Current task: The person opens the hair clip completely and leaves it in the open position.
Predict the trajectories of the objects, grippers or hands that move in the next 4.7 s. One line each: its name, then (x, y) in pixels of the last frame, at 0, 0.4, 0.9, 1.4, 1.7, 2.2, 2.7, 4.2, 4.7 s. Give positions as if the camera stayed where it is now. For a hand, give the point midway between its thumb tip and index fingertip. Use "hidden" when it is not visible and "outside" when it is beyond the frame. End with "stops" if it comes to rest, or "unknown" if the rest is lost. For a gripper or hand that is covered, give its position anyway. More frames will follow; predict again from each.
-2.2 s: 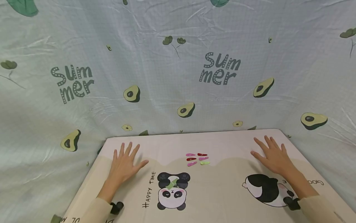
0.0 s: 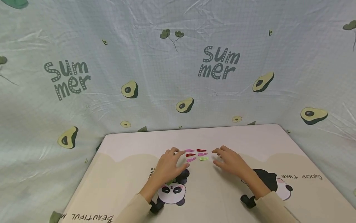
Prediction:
light green snap hair clip: (204, 159) (204, 159) (204, 159) (204, 158) (205, 158) (204, 157) (203, 158) (196, 154) (195, 156)
left hand: (184, 158) (193, 161) (199, 160) (199, 159) (199, 159) (199, 158) (197, 157) (189, 155) (190, 157)
right hand: (211, 158) (208, 159) (208, 158) (207, 157) (207, 157) (207, 157) (206, 158) (197, 156) (198, 157)

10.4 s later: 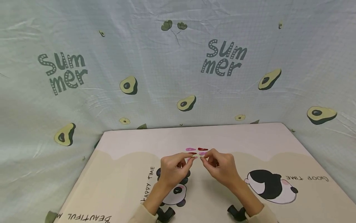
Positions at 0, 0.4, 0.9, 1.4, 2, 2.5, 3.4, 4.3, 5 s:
light green snap hair clip: (199, 156) (200, 154) (211, 146) (220, 141) (222, 146) stops
left hand: (192, 157) (193, 156) (204, 147) (213, 143) (215, 147) (215, 149) (211, 144) (198, 152) (199, 154)
right hand: (201, 159) (203, 158) (214, 148) (223, 144) (224, 148) (225, 150) (221, 145) (207, 153) (207, 153)

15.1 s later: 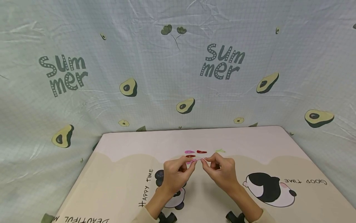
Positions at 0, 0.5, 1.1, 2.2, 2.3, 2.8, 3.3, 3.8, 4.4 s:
pink snap hair clip: (199, 159) (198, 160) (198, 160) (198, 159) (197, 159) (199, 158) (209, 151) (222, 151) (222, 158)
left hand: (192, 162) (191, 163) (191, 163) (191, 162) (191, 162) (192, 161) (202, 154) (216, 152) (216, 158)
right hand: (202, 163) (202, 164) (202, 164) (201, 164) (201, 163) (202, 162) (212, 155) (225, 154) (225, 160)

